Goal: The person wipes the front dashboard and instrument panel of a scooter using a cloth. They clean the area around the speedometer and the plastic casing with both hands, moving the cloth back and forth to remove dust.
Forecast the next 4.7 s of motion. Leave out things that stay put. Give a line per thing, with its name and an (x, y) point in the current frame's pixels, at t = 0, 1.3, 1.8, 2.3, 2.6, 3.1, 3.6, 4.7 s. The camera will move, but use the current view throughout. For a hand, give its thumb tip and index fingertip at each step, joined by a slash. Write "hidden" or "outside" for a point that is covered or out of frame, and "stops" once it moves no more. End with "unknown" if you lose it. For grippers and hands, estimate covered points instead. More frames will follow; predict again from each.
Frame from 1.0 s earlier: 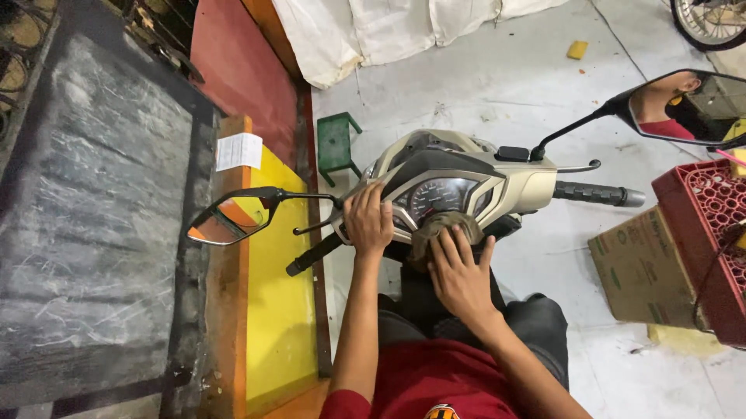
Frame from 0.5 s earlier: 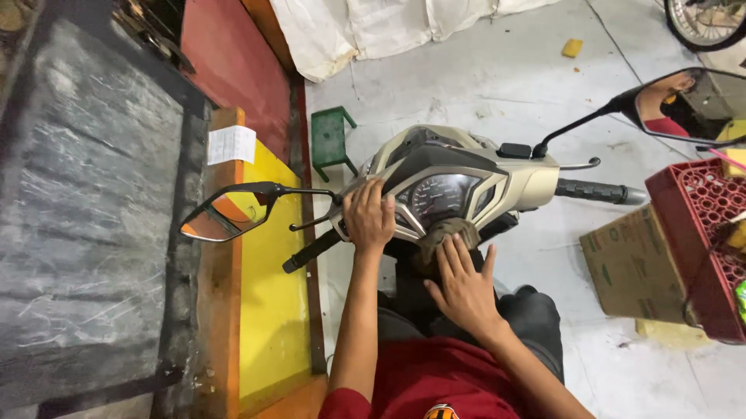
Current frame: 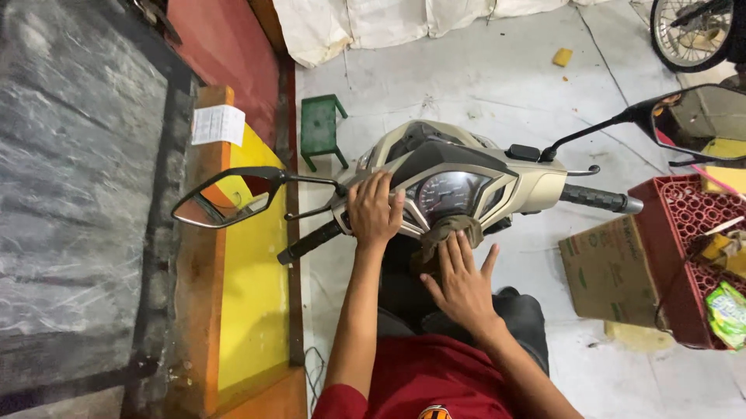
brown-grey cleaning cloth: (449, 235) (458, 212) (459, 213) (464, 210) (467, 207) (459, 211) (462, 207) (454, 222)
right hand: (424, 270)/(445, 233) (424, 248)/(446, 215) (429, 243)/(449, 213) (435, 228)/(460, 198) (436, 225)/(458, 197) (435, 228)/(449, 203) (443, 220)/(449, 201) (431, 240)/(440, 216)

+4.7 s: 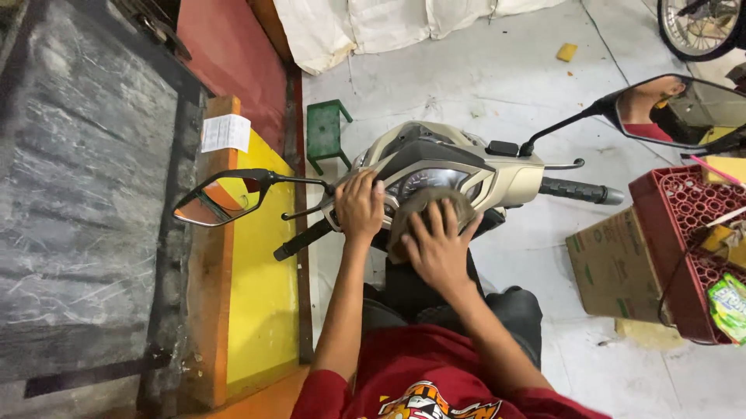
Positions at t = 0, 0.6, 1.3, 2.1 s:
brown-grey cleaning cloth: (429, 215) (426, 197) (425, 213) (428, 202)
left hand: (379, 180)/(374, 168) (507, 278)/(521, 259) (365, 168)/(356, 151) (379, 177)/(377, 170)

